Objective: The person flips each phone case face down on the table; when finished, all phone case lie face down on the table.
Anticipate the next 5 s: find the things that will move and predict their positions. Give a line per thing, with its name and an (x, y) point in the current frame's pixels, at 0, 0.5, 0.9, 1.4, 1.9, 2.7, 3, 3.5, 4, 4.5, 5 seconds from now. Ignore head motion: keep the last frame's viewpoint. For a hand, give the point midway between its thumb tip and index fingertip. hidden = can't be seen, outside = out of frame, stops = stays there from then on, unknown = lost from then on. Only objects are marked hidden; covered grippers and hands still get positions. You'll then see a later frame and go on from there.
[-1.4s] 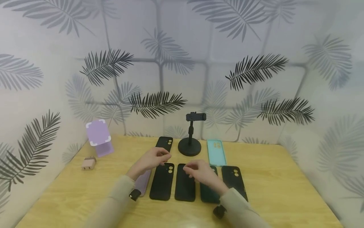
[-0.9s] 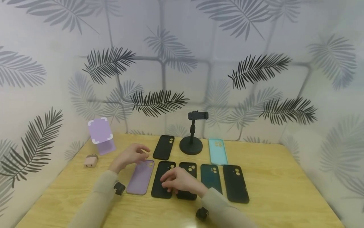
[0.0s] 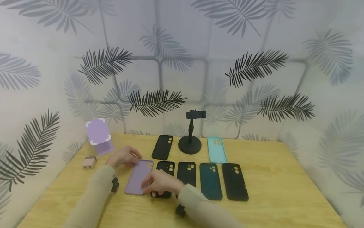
left hand: (144, 157) (144, 156) (144, 152) (147, 149) (150, 149) (148, 157) (147, 159) (146, 160) (146, 160) (154, 146) (158, 145)
right hand: (146, 184) (147, 185) (144, 177) (145, 175) (143, 175) (147, 168) (146, 175) (146, 178) (151, 171) (165, 153) (172, 147)

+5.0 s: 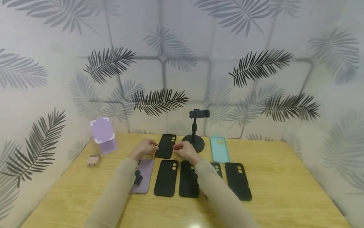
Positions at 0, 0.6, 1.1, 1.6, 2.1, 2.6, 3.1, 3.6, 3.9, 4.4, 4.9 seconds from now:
left hand: (161, 144) (162, 143) (164, 139) (169, 139) (170, 141) (166, 145) (163, 146) (162, 145) (163, 151) (165, 158) (165, 154)
right hand: (175, 146) (174, 149) (171, 146) (171, 140) (171, 141) (174, 143) (174, 147) (175, 147) (177, 150) (178, 161) (175, 162)

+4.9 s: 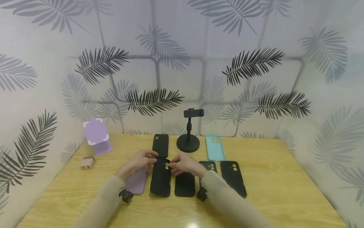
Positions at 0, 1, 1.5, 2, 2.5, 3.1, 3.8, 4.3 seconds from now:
left hand: (160, 154) (166, 153) (166, 158) (163, 159) (162, 158) (172, 156) (181, 160) (180, 153)
right hand: (170, 162) (164, 163) (169, 163) (171, 168) (173, 163) (190, 158) (192, 162) (186, 163)

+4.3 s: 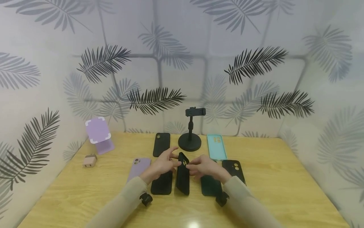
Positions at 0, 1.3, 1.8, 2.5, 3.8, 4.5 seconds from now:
left hand: (181, 152) (187, 159) (184, 157) (186, 157) (203, 165) (204, 159)
right hand: (187, 162) (192, 157) (193, 161) (196, 162) (217, 166) (210, 165)

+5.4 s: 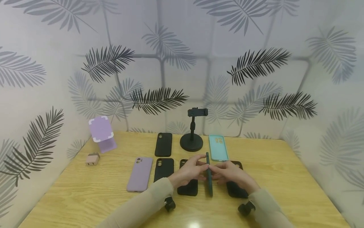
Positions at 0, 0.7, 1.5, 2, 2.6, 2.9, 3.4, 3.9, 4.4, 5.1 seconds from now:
left hand: (207, 156) (207, 162) (205, 165) (205, 165) (207, 154) (209, 148) (211, 148) (211, 149) (210, 146) (216, 146)
right hand: (208, 163) (209, 162) (218, 165) (219, 165) (223, 154) (225, 149) (224, 149) (222, 148) (221, 146) (216, 142)

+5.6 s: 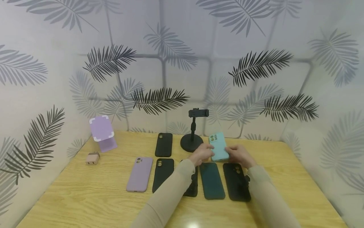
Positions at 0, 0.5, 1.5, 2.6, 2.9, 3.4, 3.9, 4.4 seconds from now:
left hand: (212, 148) (211, 147) (215, 154) (228, 167) (226, 165) (228, 163) (230, 160) (231, 163)
right hand: (222, 147) (223, 149) (233, 153) (238, 165) (237, 165) (234, 166) (232, 164) (231, 161)

